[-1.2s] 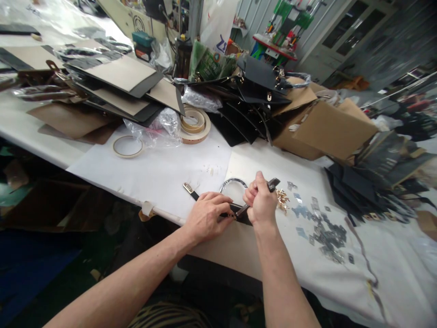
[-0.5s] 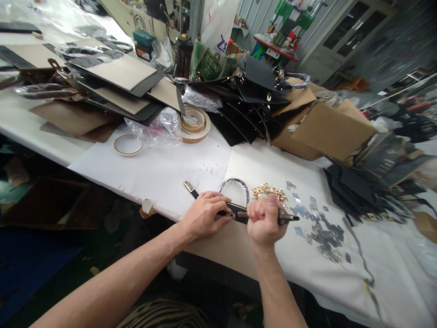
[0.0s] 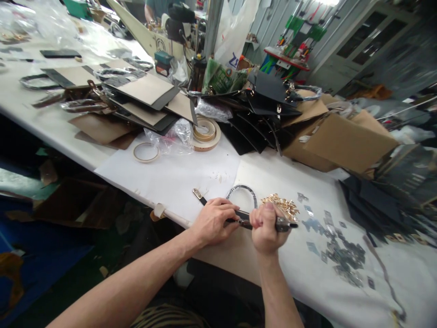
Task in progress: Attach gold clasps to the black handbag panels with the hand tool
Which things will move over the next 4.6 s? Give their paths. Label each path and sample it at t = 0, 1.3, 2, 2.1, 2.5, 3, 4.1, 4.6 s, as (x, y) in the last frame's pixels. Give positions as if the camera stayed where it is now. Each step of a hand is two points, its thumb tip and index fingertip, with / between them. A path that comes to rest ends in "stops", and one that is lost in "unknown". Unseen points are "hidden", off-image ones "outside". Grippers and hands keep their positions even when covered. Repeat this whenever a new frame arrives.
flat dark metal hand tool: (267, 224) (258, 209) (250, 216) (263, 226) (255, 230) (255, 218) outside (326, 290)
black and beige handbag panel with side straps: (232, 252) (234, 255) (233, 257) (234, 256) (233, 256) (233, 257) (240, 249) (243, 260)
left hand: (238, 226)/(239, 223) (240, 227)/(245, 216) (241, 229)/(244, 218) (244, 235)/(244, 216) (243, 234)/(244, 217) (242, 236)/(244, 212) (235, 216)/(238, 205) (230, 217)/(232, 201)
right hand: (270, 203)/(265, 225) (267, 183)/(265, 204) (254, 204)/(251, 223) (274, 206)/(269, 226) (260, 214)/(255, 233) (269, 202)/(262, 222) (317, 267)/(325, 282) unknown

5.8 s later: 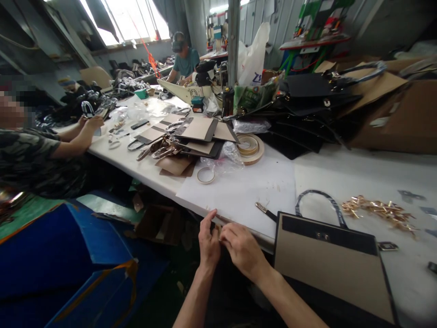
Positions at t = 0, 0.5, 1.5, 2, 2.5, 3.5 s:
strip of tape with tan backing: (219, 228) (280, 249) (326, 288) (326, 302) (271, 257) (253, 246)
left hand: (213, 229)/(214, 212) (294, 255)/(291, 257) (345, 300)/(332, 303) (360, 314)/(340, 317) (302, 260)/(309, 265) (311, 251)/(312, 260)
right hand: (227, 238)/(224, 242) (301, 250)/(298, 239) (360, 305)/(372, 324) (363, 324)/(353, 327) (353, 247)/(348, 244) (321, 235)/(315, 220)

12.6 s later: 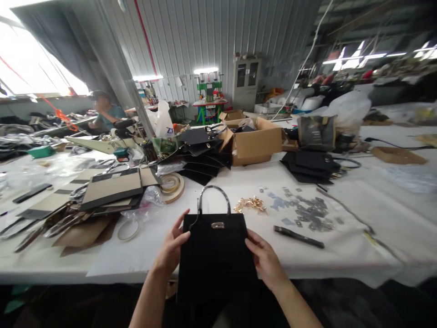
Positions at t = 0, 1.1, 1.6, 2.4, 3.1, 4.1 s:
black and beige handbag panel with handle: (214, 255) (201, 256) stops
gold clasp: hidden (243, 210) (243, 234) (236, 235) (237, 231) (235, 230)
left hand: (189, 232)/(187, 212) (179, 234)/(176, 226) (229, 227)/(229, 220) (235, 234)/(235, 228) (237, 236)/(237, 231) (234, 233)/(236, 235)
right hand: (245, 239)/(240, 228) (240, 213)/(241, 212) (243, 228)/(243, 228) (239, 238)/(237, 235) (238, 238)/(240, 226) (240, 232)/(236, 232)

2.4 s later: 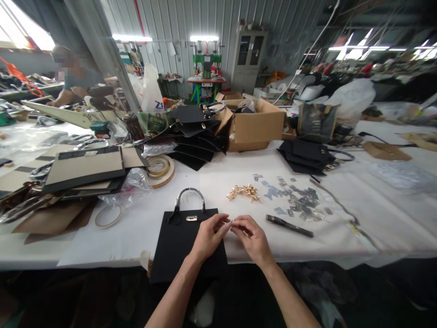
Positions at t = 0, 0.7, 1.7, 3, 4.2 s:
black and beige handbag panel with handle: (187, 245) (187, 245) (187, 245) (197, 255) (197, 257)
gold clasp: (231, 224) (232, 221) (230, 220) (203, 221) (200, 226)
left hand: (229, 224)/(230, 217) (232, 226)/(232, 221) (228, 223)/(230, 225) (214, 245)/(215, 234) (218, 249)/(216, 236)
right hand: (234, 228)/(232, 225) (232, 227)/(235, 215) (236, 222)/(231, 221) (204, 220)/(206, 218) (201, 227)/(199, 227)

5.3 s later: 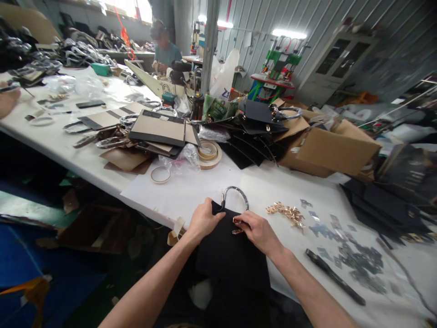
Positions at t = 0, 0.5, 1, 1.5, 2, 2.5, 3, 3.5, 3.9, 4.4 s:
black and beige handbag panel with handle: (232, 246) (225, 221) (232, 230) (243, 240) (243, 240) (240, 240) (254, 253) (303, 282) (263, 274) (259, 252)
gold clasp: (236, 221) (239, 220) (241, 218) (243, 216) (242, 217) (242, 214) (258, 216) hidden hidden hidden
left hand: (223, 213)/(216, 206) (229, 211)/(222, 204) (237, 209)/(232, 210) (236, 206)/(230, 210) (237, 207)/(231, 210) (235, 204)/(231, 209) (231, 202)/(245, 213) (262, 229)/(265, 204) (237, 219)/(239, 226) (245, 212)/(235, 208)

